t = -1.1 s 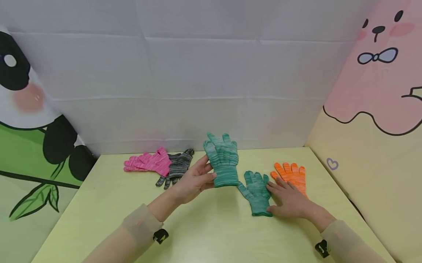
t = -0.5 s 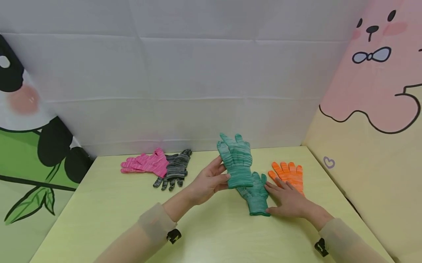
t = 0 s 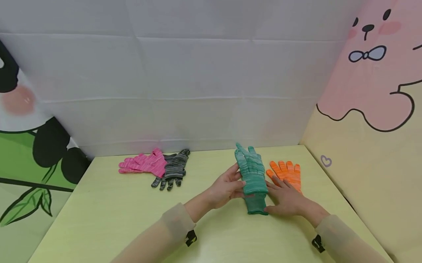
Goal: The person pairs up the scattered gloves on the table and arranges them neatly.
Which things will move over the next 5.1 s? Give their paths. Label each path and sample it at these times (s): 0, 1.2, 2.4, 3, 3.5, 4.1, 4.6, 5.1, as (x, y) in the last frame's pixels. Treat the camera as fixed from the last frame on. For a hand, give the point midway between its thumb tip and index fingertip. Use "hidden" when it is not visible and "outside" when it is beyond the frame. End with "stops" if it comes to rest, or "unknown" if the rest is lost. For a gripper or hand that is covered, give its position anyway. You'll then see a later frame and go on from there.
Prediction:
teal knit glove: (252, 171) (255, 190) stops
left hand: (241, 170) (246, 189) (232, 191) (243, 208) (244, 213) (245, 215) (246, 216) unknown
right hand: (256, 195) (256, 195) (257, 196) (257, 196) (267, 185) (261, 174) stops

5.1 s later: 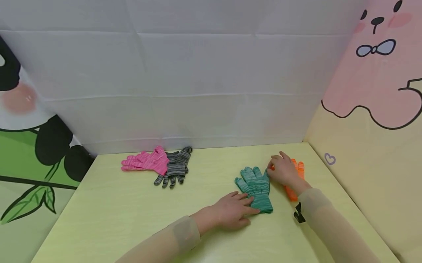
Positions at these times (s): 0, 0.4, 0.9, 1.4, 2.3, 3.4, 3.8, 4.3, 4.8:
right hand: (263, 171) (259, 171) (252, 167) (251, 169) (256, 166) (260, 200) (260, 200) (259, 192) (246, 165)

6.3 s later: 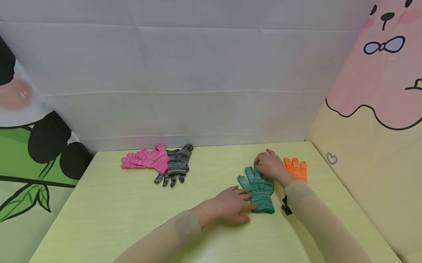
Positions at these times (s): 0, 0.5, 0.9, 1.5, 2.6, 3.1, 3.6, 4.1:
right hand: (252, 166) (245, 166) (243, 166) (242, 167) (262, 194) (260, 203) stops

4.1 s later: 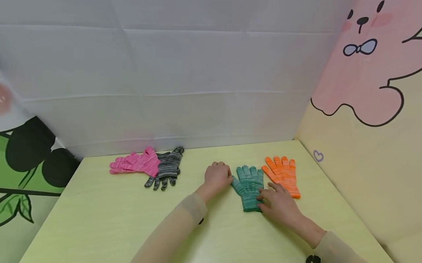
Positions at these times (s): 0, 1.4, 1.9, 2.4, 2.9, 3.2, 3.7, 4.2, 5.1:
teal knit glove: (250, 188) (248, 179) stops
left hand: (223, 177) (222, 172) (224, 171) (221, 161) (204, 160) (187, 168) (162, 176) (152, 175) (147, 184)
right hand: (251, 203) (254, 191) (254, 191) (258, 176) (264, 165) (265, 159) (253, 157) (222, 158) (178, 161)

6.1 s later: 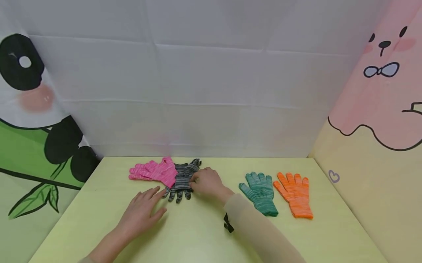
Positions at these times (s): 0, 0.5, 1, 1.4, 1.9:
right hand: (186, 181) (188, 175) (183, 176) (181, 167) unknown

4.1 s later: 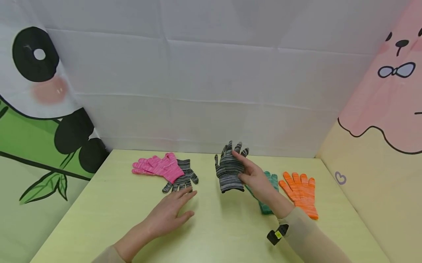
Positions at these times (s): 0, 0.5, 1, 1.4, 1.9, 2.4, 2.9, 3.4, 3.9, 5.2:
black and gray striped glove: (230, 169) (218, 192) (227, 195) stops
left hand: (189, 200) (185, 199) (186, 201) (186, 201) (181, 201) (178, 201) (177, 199) (175, 194) (176, 170) (180, 172)
right hand: (229, 163) (215, 184) (226, 187) (221, 189) (212, 197) (219, 192) (225, 192) (230, 197) unknown

